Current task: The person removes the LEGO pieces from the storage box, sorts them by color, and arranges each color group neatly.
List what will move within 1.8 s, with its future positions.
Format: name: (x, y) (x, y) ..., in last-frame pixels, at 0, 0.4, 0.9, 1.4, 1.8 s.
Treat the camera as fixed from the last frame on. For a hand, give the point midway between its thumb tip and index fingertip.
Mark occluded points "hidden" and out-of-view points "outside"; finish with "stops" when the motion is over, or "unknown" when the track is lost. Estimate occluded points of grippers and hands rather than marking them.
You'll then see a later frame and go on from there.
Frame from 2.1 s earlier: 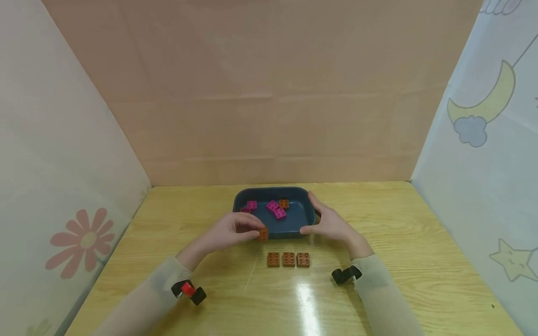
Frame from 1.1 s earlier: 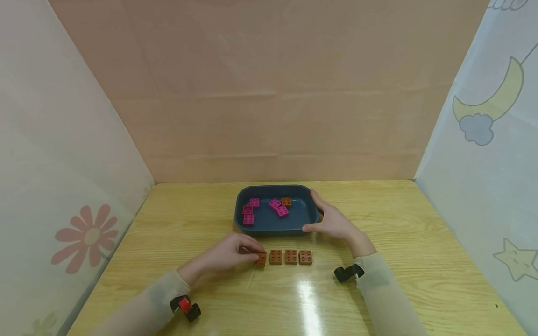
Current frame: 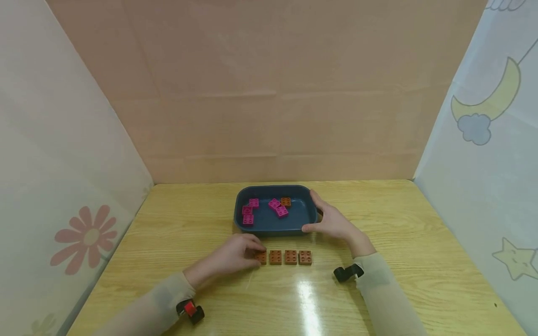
left hand: (267, 262) (267, 262) (268, 261) (268, 251) (277, 228)

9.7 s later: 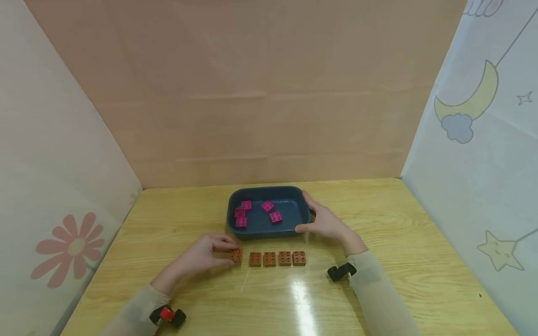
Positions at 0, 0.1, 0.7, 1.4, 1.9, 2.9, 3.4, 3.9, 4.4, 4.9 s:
left hand: (239, 259) (239, 260) (243, 264) (243, 262) (243, 263) (243, 261) (248, 251) (275, 225) (285, 215) (284, 216)

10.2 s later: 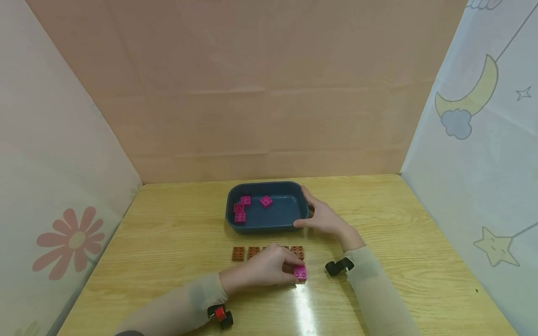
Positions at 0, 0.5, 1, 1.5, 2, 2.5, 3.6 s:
left hand: (307, 278) (307, 278) (307, 277) (307, 276) (306, 273) (299, 254) (276, 208)

